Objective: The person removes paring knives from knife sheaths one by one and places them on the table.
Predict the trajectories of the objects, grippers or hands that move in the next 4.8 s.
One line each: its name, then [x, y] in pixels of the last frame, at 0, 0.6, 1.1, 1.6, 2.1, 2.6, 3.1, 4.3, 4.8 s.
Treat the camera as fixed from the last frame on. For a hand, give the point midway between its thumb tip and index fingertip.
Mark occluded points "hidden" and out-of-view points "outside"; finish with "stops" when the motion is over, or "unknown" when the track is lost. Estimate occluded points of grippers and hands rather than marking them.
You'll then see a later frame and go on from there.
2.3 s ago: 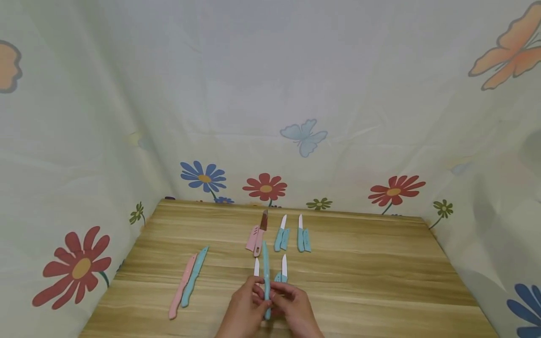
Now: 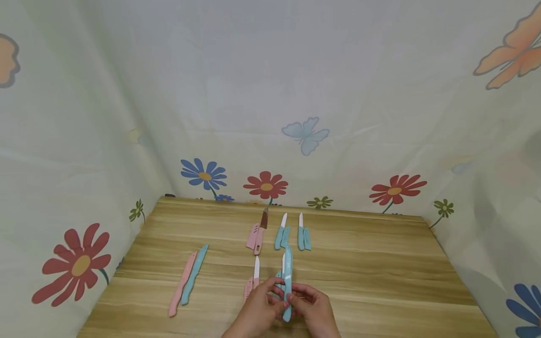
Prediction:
light blue paring knife: [288, 286] [287, 289] [287, 290] [287, 291] [288, 292] [287, 297] [286, 305] [291, 309] [302, 304]
left hand: [291, 289] [288, 260] [289, 256] [290, 256] [290, 256] [289, 253] [286, 251] [285, 250] [291, 257]
right hand: [292, 286] [291, 289] [291, 291] [291, 291] [292, 294] [291, 301] [289, 311] [294, 315] [305, 310]

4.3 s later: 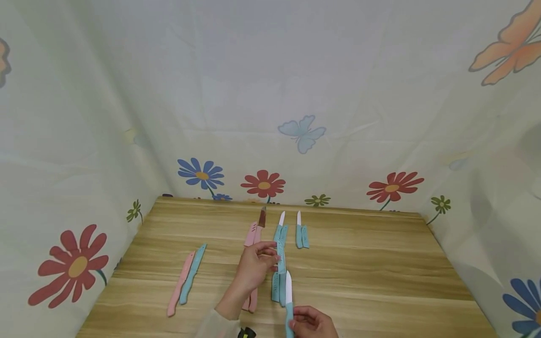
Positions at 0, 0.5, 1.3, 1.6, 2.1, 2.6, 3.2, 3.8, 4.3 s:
light blue paring knife: [289, 307] [301, 302] [314, 291] [313, 288] [312, 283] [308, 280] stops
light blue knife sheath: [281, 258] [286, 265] [298, 278] [299, 282] [301, 284] stops
left hand: [283, 248] [289, 256] [300, 267] [300, 273] [301, 286] stops
right hand: [292, 313] [303, 307] [318, 294] [318, 290] [317, 287] [315, 283] stops

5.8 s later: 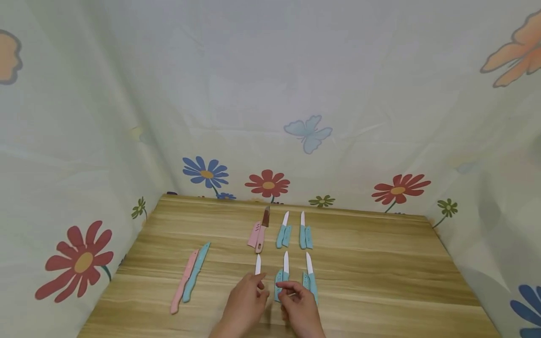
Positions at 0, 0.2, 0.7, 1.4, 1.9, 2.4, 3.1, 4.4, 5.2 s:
light blue paring knife: [194, 273] [194, 273] [194, 273] [196, 274] [205, 276] [206, 283] [217, 280] [262, 277] [280, 279]
light blue knife sheath: [202, 255] [202, 255] [202, 255] [202, 257] [207, 260] [207, 264] [216, 257] [261, 253] [281, 256]
left hand: [271, 279] [258, 280] [225, 280] [212, 283] [211, 284] [210, 282] [220, 279] [267, 279] [284, 282]
right hand: [282, 285] [269, 286] [242, 284] [217, 282] [212, 287] [218, 291] [228, 286] [268, 279] [283, 281]

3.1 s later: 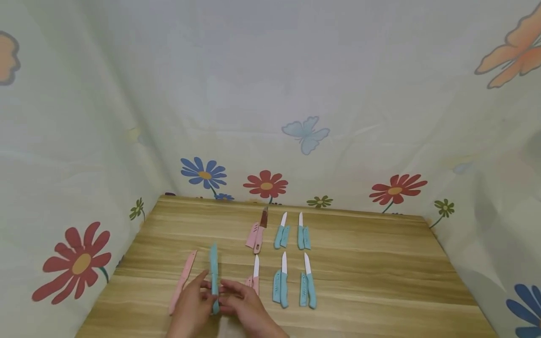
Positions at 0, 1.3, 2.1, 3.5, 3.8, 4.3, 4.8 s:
light blue paring knife: [215, 281] [260, 277] [278, 280] [280, 284] stops
light blue knife sheath: [214, 258] [259, 253] [279, 257] [281, 261] stops
left hand: [218, 280] [265, 280] [282, 282] [282, 258] stops
right hand: [226, 287] [266, 279] [281, 281] [284, 286] stops

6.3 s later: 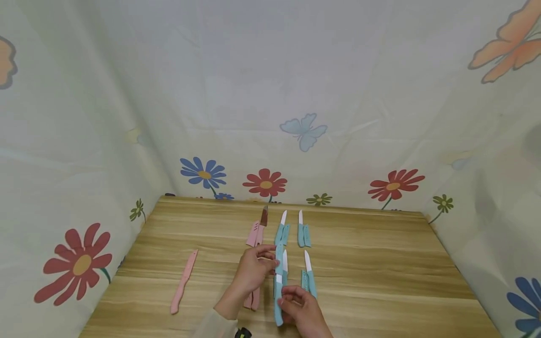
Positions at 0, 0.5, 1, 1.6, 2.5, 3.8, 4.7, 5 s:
light blue paring knife: [278, 288] [277, 294] [274, 299] [274, 301] [275, 300] [257, 265] [247, 243] [245, 240]
light blue knife sheath: [279, 258] [277, 254] [272, 250] [270, 248] [265, 248] [239, 250] [232, 242] [233, 240]
left hand: [282, 252] [279, 248] [275, 245] [273, 244] [269, 244] [242, 249] [236, 244] [237, 243]
right hand: [283, 292] [281, 298] [279, 304] [280, 306] [279, 304] [262, 271] [253, 251] [250, 248]

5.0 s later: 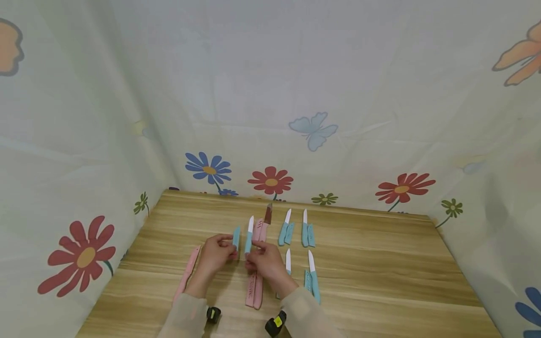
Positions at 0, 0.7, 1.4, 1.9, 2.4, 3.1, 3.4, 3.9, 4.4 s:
light blue paring knife: [249, 238] [242, 235] [239, 231] stops
left hand: [240, 241] [239, 237] [235, 239] [237, 238] [238, 237] [225, 249] [216, 258] [202, 270] [201, 271]
right hand: [254, 246] [249, 241] [245, 248] [245, 240] [246, 240] [231, 255] [220, 268] [208, 282] [203, 287]

